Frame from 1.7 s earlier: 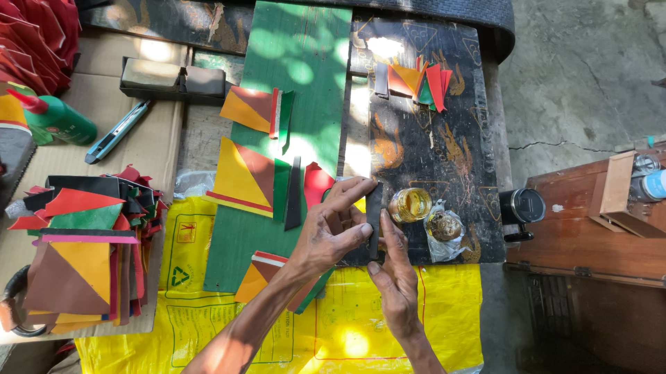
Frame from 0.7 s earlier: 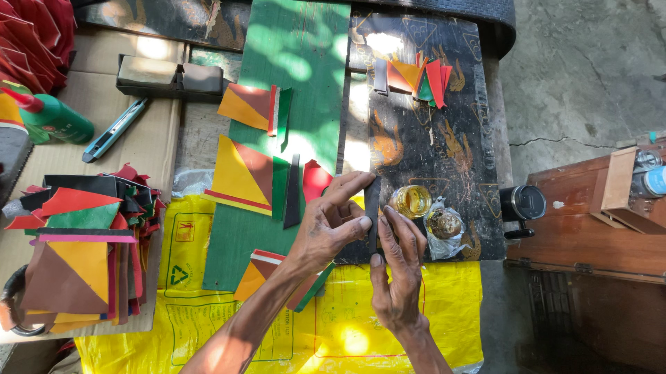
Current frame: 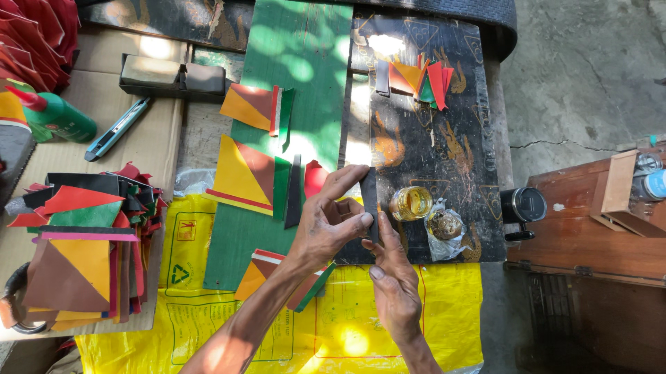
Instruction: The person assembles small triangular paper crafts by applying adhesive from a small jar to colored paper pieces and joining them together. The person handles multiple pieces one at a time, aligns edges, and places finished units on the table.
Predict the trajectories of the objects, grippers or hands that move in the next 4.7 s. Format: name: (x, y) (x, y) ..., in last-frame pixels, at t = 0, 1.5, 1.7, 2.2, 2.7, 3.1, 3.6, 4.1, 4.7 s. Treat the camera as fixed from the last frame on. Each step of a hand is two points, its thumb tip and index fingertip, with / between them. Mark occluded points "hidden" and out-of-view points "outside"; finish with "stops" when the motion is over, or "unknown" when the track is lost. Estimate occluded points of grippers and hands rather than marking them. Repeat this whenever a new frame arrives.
tapered black strip: (369, 203) (376, 204) (377, 204) (375, 202) (354, 188) (357, 184) (311, 132) (300, 125) (295, 124)
left hand: (370, 222)/(366, 171) (378, 219)/(366, 172) (376, 222)/(368, 172) (378, 215)/(364, 171) (360, 202)/(336, 160) (360, 204)/(335, 160) (329, 155)/(310, 143) (311, 132)/(312, 138) (294, 143)/(291, 144)
right hand: (376, 272)/(382, 217) (379, 236)/(391, 221) (376, 241)/(387, 221) (384, 235)/(396, 231) (406, 247)/(449, 225) (383, 208)/(414, 180) (317, 101)/(320, 48) (302, 97)/(299, 47) (303, 98)/(301, 49)

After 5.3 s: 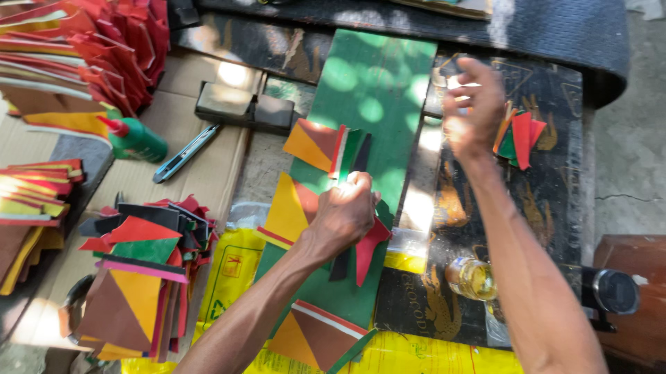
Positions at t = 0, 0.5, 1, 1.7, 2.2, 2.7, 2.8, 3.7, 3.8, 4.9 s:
tapered red-orange piece: (521, 137) (521, 137) (539, 137) (533, 324) (432, 293) (434, 298) (432, 297) (409, 269) (407, 253) (462, 321)
left hand: (377, 195)/(363, 195) (392, 194)/(380, 186) (409, 195)/(399, 179) (472, 274)/(473, 267) (408, 286)/(425, 278) (418, 296)/(428, 265) (418, 294)/(430, 263) (404, 270)/(389, 224) (398, 253)/(383, 213) (447, 318)/(456, 274)
right hand: (453, 91)/(462, 62) (563, 166)/(589, 151) (533, 166)/(564, 153) (570, 320)/(575, 218) (518, 307)/(491, 276) (523, 307)/(501, 293) (517, 305)/(498, 293) (492, 299)/(492, 288) (492, 298)/(494, 286) (467, 291)/(482, 254)

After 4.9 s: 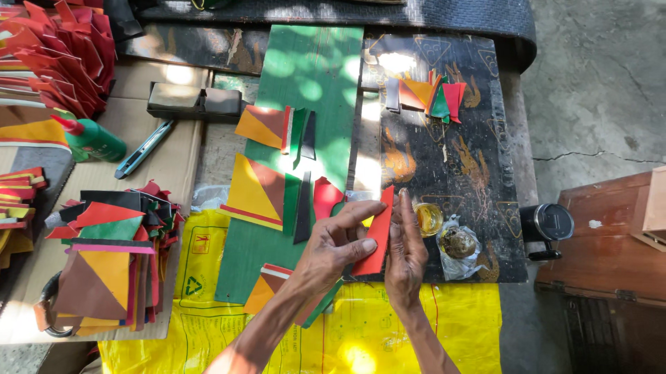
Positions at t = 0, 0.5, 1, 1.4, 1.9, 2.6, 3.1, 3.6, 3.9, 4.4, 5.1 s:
tapered red-orange piece: (377, 235) (376, 241) (373, 237) (368, 227) (367, 213) (364, 211) (369, 226) (332, 119) (338, 137) (327, 144) (330, 132)
left hand: (376, 246)/(383, 211) (375, 255)/(384, 211) (371, 249)/(380, 209) (369, 241)/(373, 197) (372, 236)/(366, 179) (370, 233)/(363, 177) (371, 244)/(375, 191) (319, 133)/(322, 118) (337, 125)/(352, 97) (335, 111)/(349, 105) (344, 121)/(365, 98)
right hand: (396, 227)/(407, 195) (399, 233)/(402, 201) (397, 236)/(396, 202) (385, 251)/(385, 215) (386, 261)/(389, 213) (380, 269)/(384, 228) (390, 265)/(383, 217) (489, 226)/(496, 192) (455, 230)/(460, 205) (453, 244)/(434, 230) (452, 244)/(434, 234)

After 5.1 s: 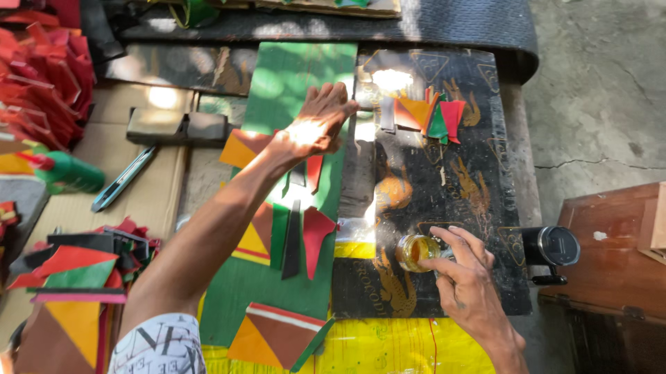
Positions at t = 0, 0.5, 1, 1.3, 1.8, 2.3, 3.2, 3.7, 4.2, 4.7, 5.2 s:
short black rectangular strip: (387, 114) (387, 114) (393, 112) (392, 108) (379, 129) (376, 269) (368, 262) (362, 256) (354, 249) (369, 268) (347, 236)
left hand: (329, 138)/(351, 114) (385, 114)/(389, 94) (378, 119)/(385, 97) (378, 110)/(387, 89) (374, 130)/(371, 103) (372, 274)/(378, 234) (367, 269)/(374, 229) (363, 264)/(368, 224) (357, 260)/(360, 215) (365, 279)/(373, 238) (347, 247)/(346, 209)
right hand: (442, 275)/(423, 264) (449, 282)/(427, 265) (445, 280)/(423, 262) (440, 280)/(424, 264) (432, 280)/(430, 268) (397, 268)/(400, 231) (392, 292)/(388, 252) (383, 301)/(379, 268) (390, 320)/(374, 287) (401, 286)/(387, 229) (378, 303)/(367, 258)

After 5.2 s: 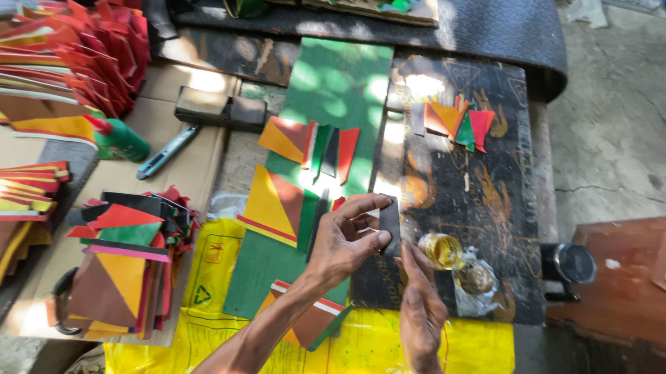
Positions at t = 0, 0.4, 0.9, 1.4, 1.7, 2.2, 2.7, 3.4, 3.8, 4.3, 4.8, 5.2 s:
short black rectangular strip: (389, 225) (301, 88) (298, 94) (293, 90) stops
brown, yellow and green patchwork panel with orange stripe: (448, 118) (448, 118) (448, 118) (448, 118) (448, 118) (464, 118) (466, 126) (373, 233) (371, 249) (371, 250) (380, 254) (380, 253)
left hand: (386, 237)/(387, 201) (299, 83)/(308, 66) (295, 91)/(303, 77) (364, 70)/(360, 65) (441, 133)/(440, 101) (440, 133)/(443, 106) (442, 121)/(442, 115) (362, 243)/(357, 212) (376, 273)/(372, 241) (389, 277)/(387, 242) (398, 285)/(397, 248) (398, 279)/(396, 243)
right hand: (416, 289)/(404, 248) (469, 277)/(450, 265) (469, 278)/(450, 269) (473, 283)/(456, 269) (475, 282)/(457, 265) (472, 278)/(453, 262) (478, 274)/(457, 246) (463, 279)/(450, 261) (454, 274)/(449, 265) (440, 276)/(450, 251) (419, 285)/(429, 246) (415, 298)/(424, 256)

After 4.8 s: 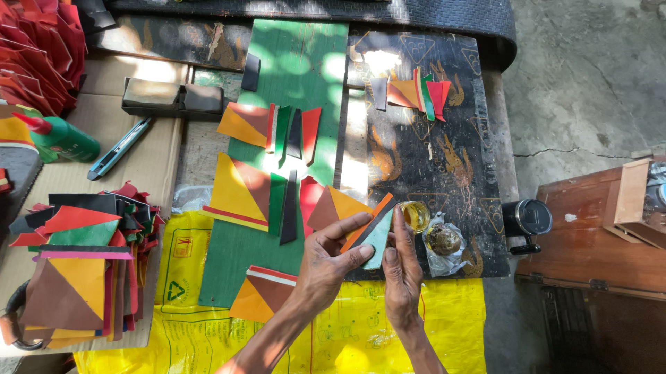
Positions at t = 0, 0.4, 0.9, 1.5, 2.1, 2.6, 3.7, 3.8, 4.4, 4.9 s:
brown, yellow and green patchwork panel with orange stripe: (350, 221) (347, 219) (345, 214) (353, 228) (345, 217) (347, 208) (361, 274) (360, 274) (354, 273) (352, 275)
left hand: (371, 251)/(368, 218) (371, 246)/(367, 213) (364, 235)/(361, 205) (370, 256)/(370, 225) (367, 240)/(364, 209) (347, 223)/(342, 205) (346, 273)/(370, 259) (347, 274)/(370, 260) (340, 272)/(363, 258) (336, 272)/(359, 259)
right hand: (391, 250)/(399, 213) (387, 261)/(394, 222) (385, 278)/(385, 247) (402, 259)/(399, 215) (375, 291)/(378, 251) (436, 238)/(420, 227) (417, 262)/(390, 229) (415, 263)/(390, 231) (410, 270)/(381, 241) (396, 281)/(378, 238)

